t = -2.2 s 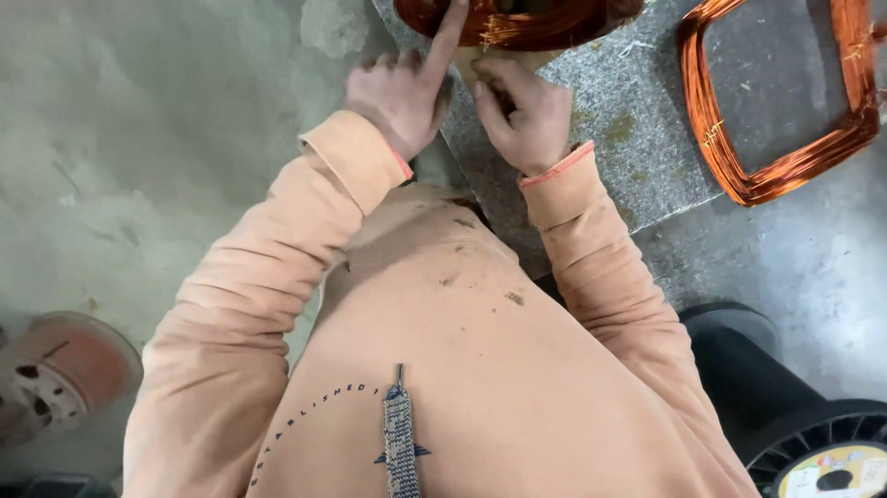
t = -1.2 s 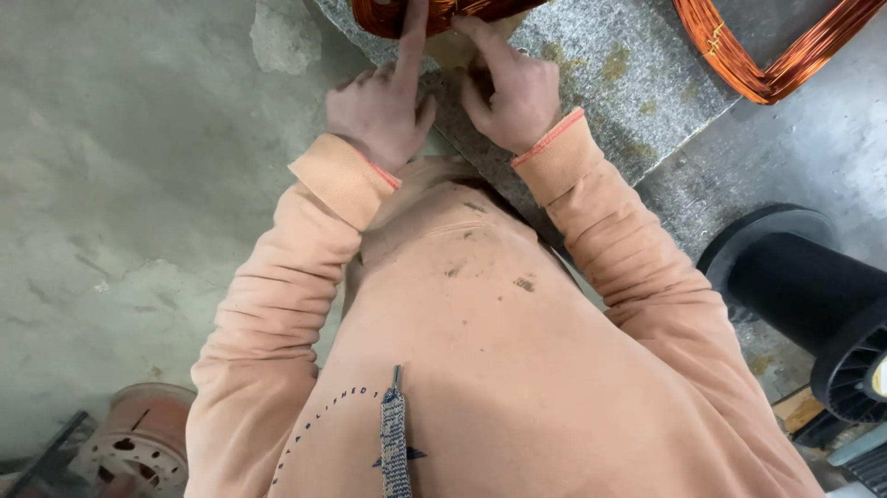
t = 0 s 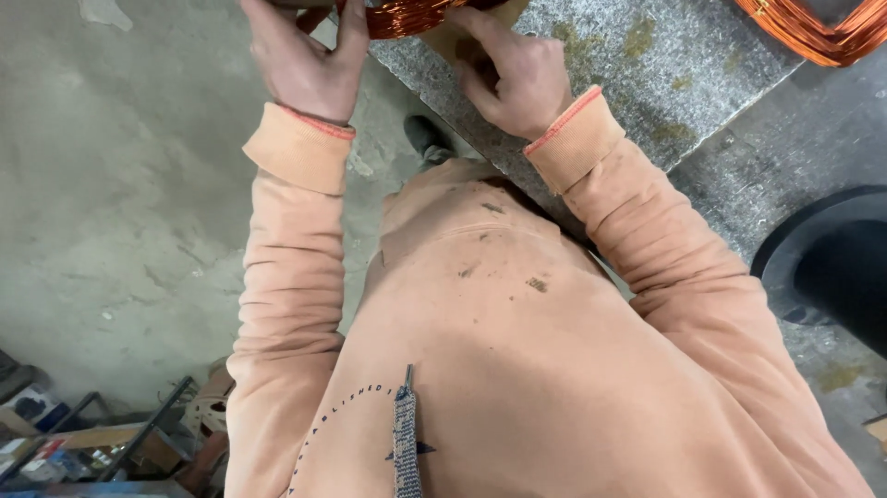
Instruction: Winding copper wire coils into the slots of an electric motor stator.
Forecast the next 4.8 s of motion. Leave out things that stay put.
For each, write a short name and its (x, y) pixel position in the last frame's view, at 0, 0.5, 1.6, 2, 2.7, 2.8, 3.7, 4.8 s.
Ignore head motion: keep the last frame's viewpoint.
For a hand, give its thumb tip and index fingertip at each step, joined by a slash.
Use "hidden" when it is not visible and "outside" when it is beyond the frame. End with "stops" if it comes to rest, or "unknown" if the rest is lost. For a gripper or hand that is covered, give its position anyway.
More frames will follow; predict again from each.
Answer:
steel motor stator with copper windings: (374, 8) outside outside outside outside (387, 2) (381, 3) outside
left hand: (359, 3)/outside (360, 17)/outside (383, 35)/outside (378, 38)/outside (376, 42)/outside (378, 40)/outside (385, 18)/outside (383, 11)/outside
right hand: (470, 69)/(457, 14) (455, 82)/(436, 27) (441, 75)/outside (442, 72)/outside (458, 71)/outside (463, 71)/outside (475, 48)/outside (489, 25)/outside

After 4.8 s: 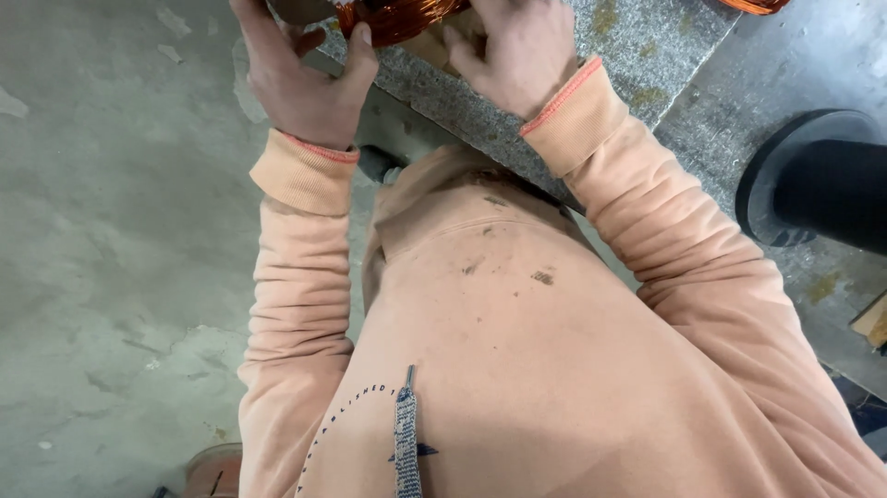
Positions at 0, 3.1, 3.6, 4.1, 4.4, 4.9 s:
steel motor stator with copper windings: (367, 8) hidden hidden hidden outside outside

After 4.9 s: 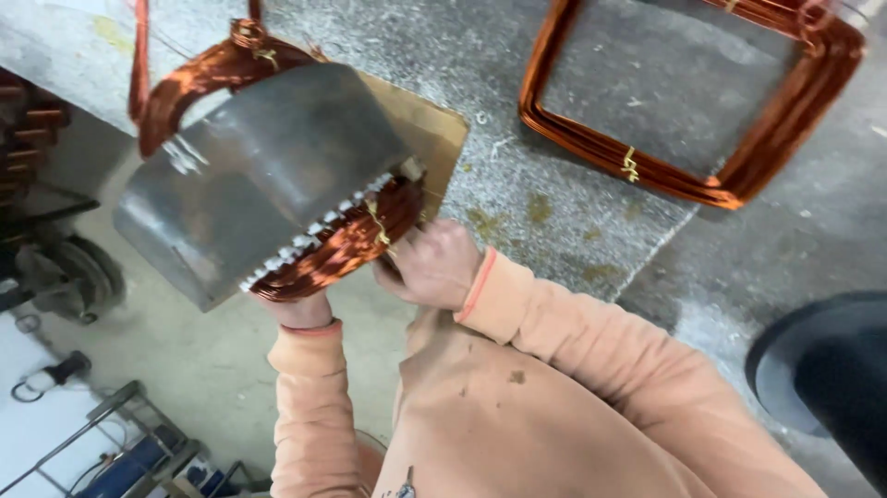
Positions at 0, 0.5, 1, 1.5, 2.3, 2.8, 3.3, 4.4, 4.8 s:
steel motor stator with copper windings: (270, 180) (286, 242) (274, 224) (283, 181) (248, 145) (248, 146) (242, 142) (232, 135) (220, 141)
left hand: (292, 240)/(228, 219) (268, 247)/(225, 218) (246, 249)/(233, 206) (266, 259)/(248, 222) (307, 246)/(199, 245) (311, 248)/(197, 248) (311, 249)/(200, 246) (313, 240)/(206, 220) (312, 239)/(200, 217)
right hand: (376, 261)/(389, 237) (403, 313)/(399, 287) (398, 315)/(366, 230) (376, 307)/(347, 213) (305, 346)/(244, 262) (274, 341)/(227, 286) (270, 334)/(219, 293) (250, 357)/(171, 336) (250, 353)/(160, 335)

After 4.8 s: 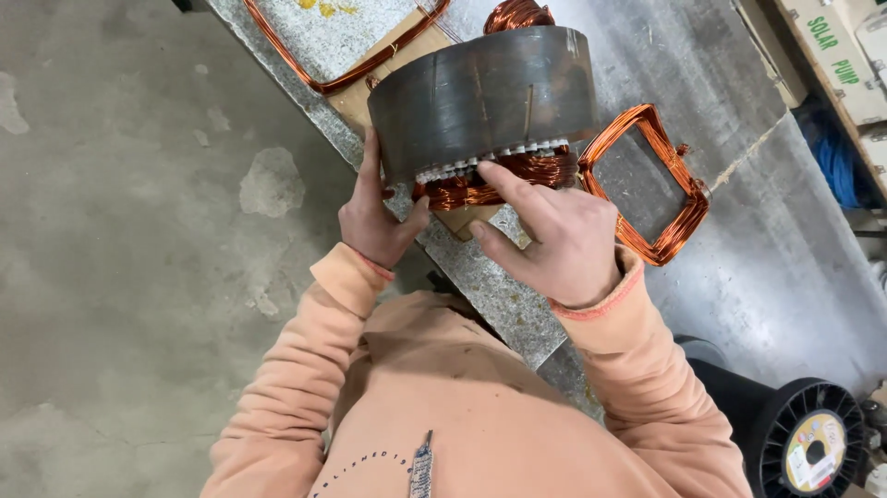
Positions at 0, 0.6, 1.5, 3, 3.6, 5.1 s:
right hand: (482, 221)/(488, 163) (481, 210)/(489, 153) (481, 212)/(492, 150) (455, 223)/(458, 164) (443, 229)/(443, 165) (428, 241)/(427, 177)

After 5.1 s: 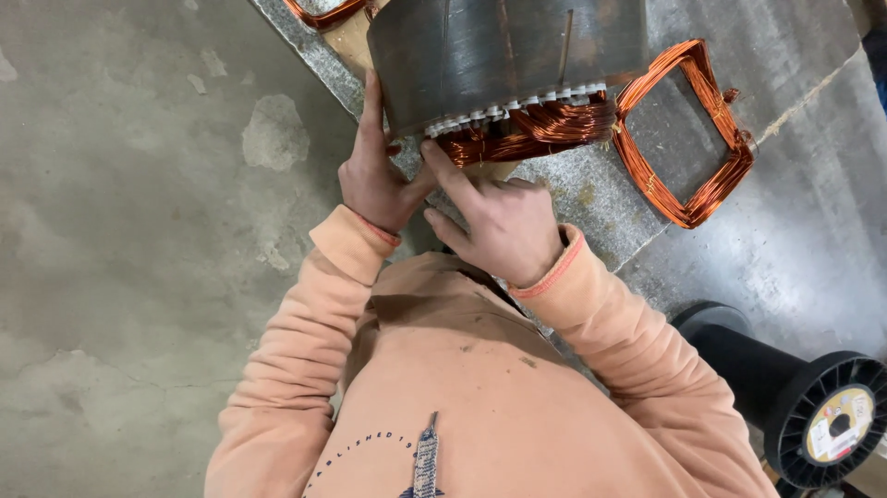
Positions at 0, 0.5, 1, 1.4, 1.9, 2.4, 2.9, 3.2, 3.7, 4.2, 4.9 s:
steel motor stator with copper windings: (507, 58) (510, 61) (513, 61) (515, 61) (485, 64) (445, 50) (405, 63) (391, 46) (378, 67) (389, 66) (581, 68)
left hand: (444, 156)/(367, 75) (438, 158)/(368, 75) (446, 158)/(370, 75) (445, 157)/(370, 73) (434, 146)/(356, 64) (411, 129)/(339, 48) (400, 99)/(338, 51) (394, 89)/(321, 27) (381, 74)/(304, 32) (372, 94)/(289, 55) outside
right hand: (433, 210)/(432, 139) (434, 206)/(435, 135) (432, 205)/(431, 137) (432, 205)/(432, 139) (436, 193)/(428, 126) (471, 198)/(488, 125) (508, 223)/(512, 176) (506, 222)/(516, 168) (499, 228)/(508, 174) (490, 229)/(490, 181) (651, 105)/(663, 73)

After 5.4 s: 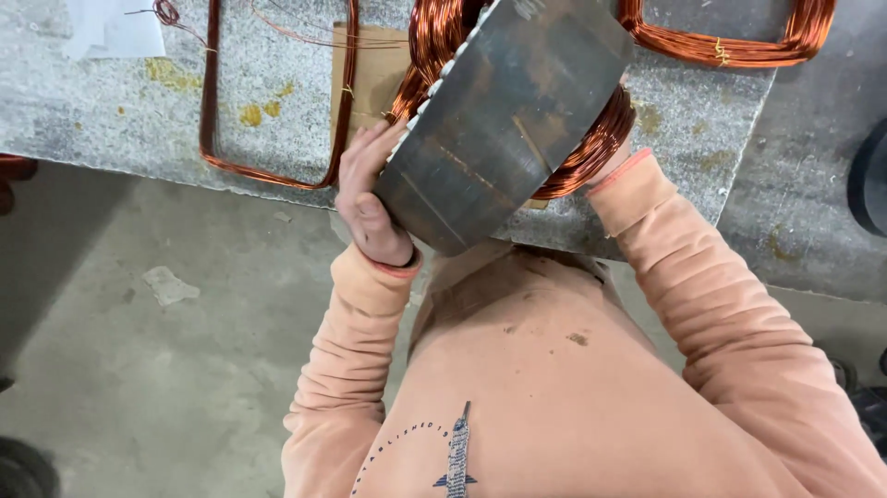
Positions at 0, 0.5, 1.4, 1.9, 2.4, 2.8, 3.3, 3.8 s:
steel motor stator with copper windings: (502, 122) (480, 128) (467, 109) (428, 119) (432, 130) (457, 129) (462, 136) (510, 58)
left hand: (364, 201)/(400, 136) (381, 246)/(402, 174) (438, 176)/(441, 113) (341, 196)/(361, 127) (341, 190)/(363, 132) (374, 200)/(398, 154) (373, 214)/(392, 158) (389, 266)/(364, 246)
right hand: (551, 98)/(572, 34) (529, 100)/(552, 23) (695, 130)/(727, 88) (666, 110)/(704, 47) (673, 115)/(712, 39) (680, 103)/(717, 30) (685, 98)/(724, 20) (714, 101)/(756, 50)

